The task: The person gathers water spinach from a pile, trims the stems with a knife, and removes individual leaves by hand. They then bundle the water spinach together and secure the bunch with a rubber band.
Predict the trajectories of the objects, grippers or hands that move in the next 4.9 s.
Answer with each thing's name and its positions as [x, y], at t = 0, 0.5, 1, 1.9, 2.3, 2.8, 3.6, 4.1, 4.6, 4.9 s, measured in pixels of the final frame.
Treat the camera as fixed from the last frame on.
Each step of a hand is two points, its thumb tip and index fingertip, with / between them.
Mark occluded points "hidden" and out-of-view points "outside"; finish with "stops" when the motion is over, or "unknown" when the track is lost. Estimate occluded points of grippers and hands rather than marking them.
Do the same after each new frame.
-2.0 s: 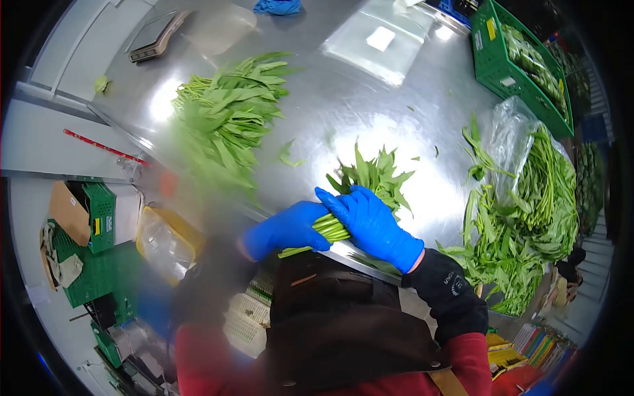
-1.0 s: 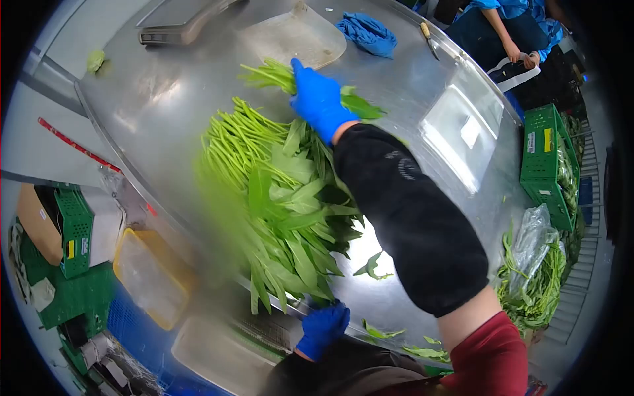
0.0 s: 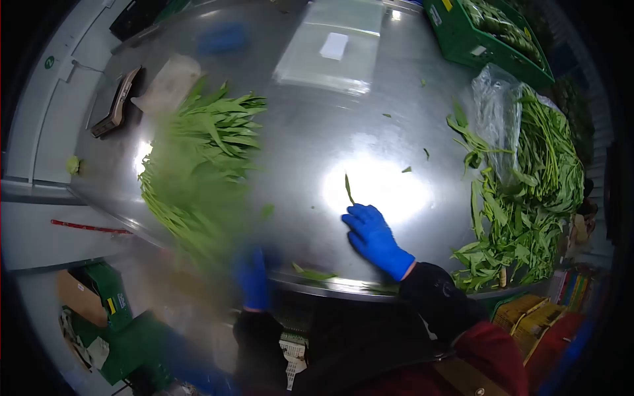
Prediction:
curved knife with wooden handle: [503, 275] [503, 275] [505, 265] [507, 270] [505, 255] [475, 247] [542, 249] [524, 262] [530, 245] [537, 247]
heap of loose leaf scraps: [510, 243] [510, 243] [510, 243] [510, 243] [520, 241] [518, 241] [554, 244] [558, 247] stops
left hand: [262, 250]/[249, 239] [462, 246]/[465, 222] [401, 233]/[384, 218] [485, 160]/[480, 148] [491, 257]/[500, 237] [464, 247]/[464, 228] [507, 258]/[506, 240] [512, 282]/[509, 271] [509, 277]/[508, 269] [516, 276]/[516, 267]
right hand: [352, 235]/[345, 219] [504, 266]/[505, 255] [500, 286]/[508, 273] [509, 293]/[503, 285] [499, 275]/[497, 265] [476, 258]/[474, 248] [543, 254]/[540, 252] [527, 270]/[526, 263] [530, 258]/[533, 251] [538, 255]/[540, 249]

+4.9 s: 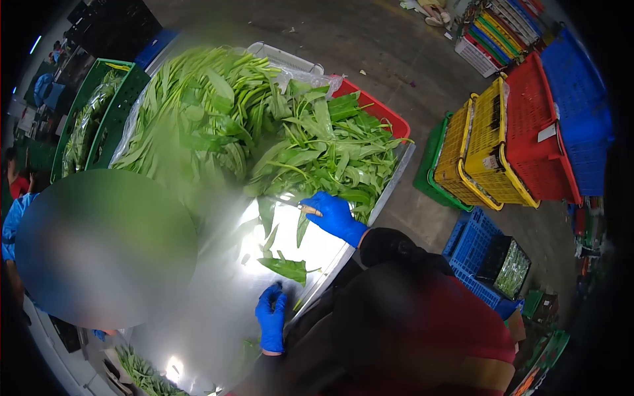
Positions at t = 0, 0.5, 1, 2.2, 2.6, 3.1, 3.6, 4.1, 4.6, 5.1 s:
curved knife with wooden handle: [298, 207] [336, 144] hidden [336, 178] [338, 178] [336, 179] [333, 184] [328, 184] stops
heap of loose leaf scraps: [335, 150] [340, 114] [359, 116] [380, 144] stops
left hand: [284, 297]/[277, 287] [284, 292]/[278, 283] [256, 281]/[246, 267] [207, 90]/[194, 63] [184, 77]/[181, 61] [179, 74]/[177, 67] [145, 51]/[142, 49] [177, 65]/[166, 64] [167, 71]/[164, 65] [171, 71]/[170, 65]
right hand: [309, 216]/[305, 204] [340, 151]/[340, 141] [355, 114]/[357, 117] [352, 190]/[348, 175] [353, 190]/[350, 174] [352, 190]/[349, 176] [352, 192]/[347, 180] stops

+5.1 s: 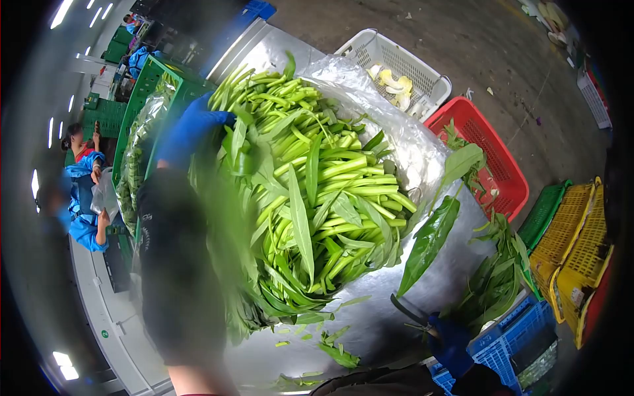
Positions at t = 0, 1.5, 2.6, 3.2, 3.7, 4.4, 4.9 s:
curved knife with wooden handle: [414, 318] [414, 316] [414, 317] [421, 315] [442, 325] [285, 359] [283, 330]
large bunch of water spinach: [226, 134] [182, 136] [233, 142] [119, 196] [117, 356] [244, 360] [241, 365]
left hand: [224, 114]/[225, 96] [147, 132]/[151, 119] [215, 119]/[206, 93] [76, 203]/[71, 183] [93, 362]/[83, 346] [249, 354]/[233, 337] [249, 354]/[236, 342]
right hand: [431, 336]/[433, 320] [433, 334]/[435, 319] [434, 335]/[436, 320] [434, 338]/[437, 325] [433, 341]/[441, 329] [284, 382]/[285, 377] [276, 353]/[281, 349]

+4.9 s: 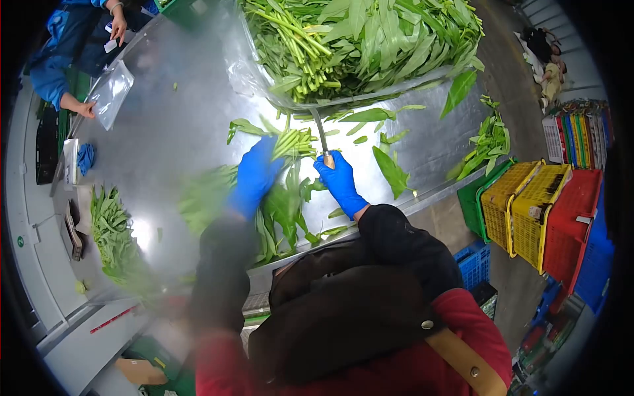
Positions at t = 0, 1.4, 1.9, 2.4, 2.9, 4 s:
curved knife with wooden handle: [323, 141] [363, 165] [370, 169] stops
large bunch of water spinach: [256, 186] [247, 201] [246, 203] [258, 202] [256, 213] [276, 203]
left hand: [281, 161]/[270, 135] [259, 162]/[236, 135] [228, 188]/[232, 182] [229, 204]/[233, 196] [251, 208]/[261, 198] [275, 210]/[277, 191]
right hand: [317, 164]/[321, 161] [365, 186]/[368, 170] [256, 195]/[266, 179] [280, 193]/[287, 177] [265, 197]/[265, 186] [281, 199]/[292, 171]

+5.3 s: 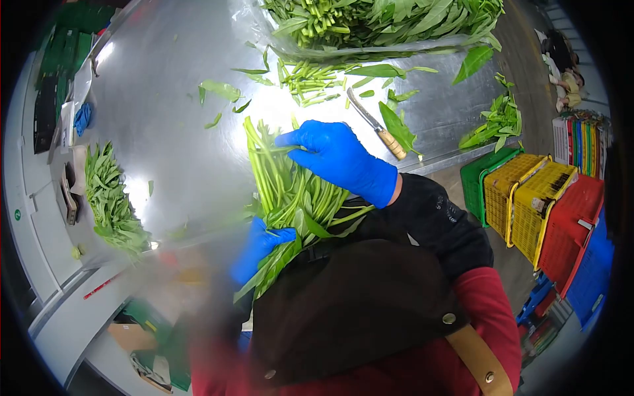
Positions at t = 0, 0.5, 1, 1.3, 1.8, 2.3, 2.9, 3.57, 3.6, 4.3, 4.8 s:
large bunch of water spinach: [292, 200] [303, 205] [316, 207] [316, 207] [318, 207] [317, 206] [319, 202] [324, 203] [324, 203] [326, 204] [321, 205]
left hand: [291, 236]/[281, 205] [301, 238]/[295, 206] [312, 248]/[311, 210] [312, 246]/[307, 206] [313, 249]/[309, 207] [310, 246]/[303, 200] [314, 245]/[304, 200] [315, 245]/[305, 200] [315, 245]/[305, 200] [314, 248]/[306, 198] [309, 238]/[302, 194]
right hand: [295, 156]/[282, 143] [341, 112]/[344, 73] [324, 183]/[319, 173] [326, 148]/[314, 144] [325, 154]/[307, 126] [327, 131]/[316, 117] [342, 104]/[334, 97] [348, 152]/[331, 150] [348, 153]/[332, 151] [366, 107]/[352, 93] [349, 186]/[334, 159]

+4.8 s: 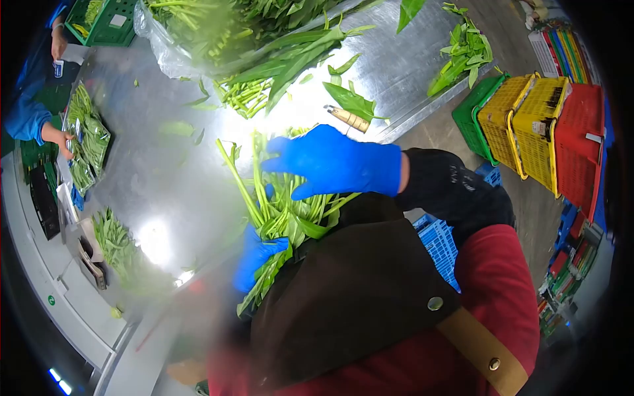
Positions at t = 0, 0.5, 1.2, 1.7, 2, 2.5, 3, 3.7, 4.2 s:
left hand: [287, 243]/[269, 203] [290, 246]/[276, 210] [288, 246]/[279, 206] [284, 249]/[270, 213] [283, 247]/[267, 213] [282, 249]/[267, 219] [285, 249]/[271, 217] [285, 251]/[270, 216] [291, 250]/[278, 219]
right hand: [297, 187]/[271, 166] [282, 157]/[272, 161] [271, 121]/[268, 110] [323, 165]/[311, 148] [317, 152]/[304, 138] [309, 185]/[316, 175] [318, 61]/[312, 62] [301, 182]/[291, 175] [286, 117]/[280, 116]

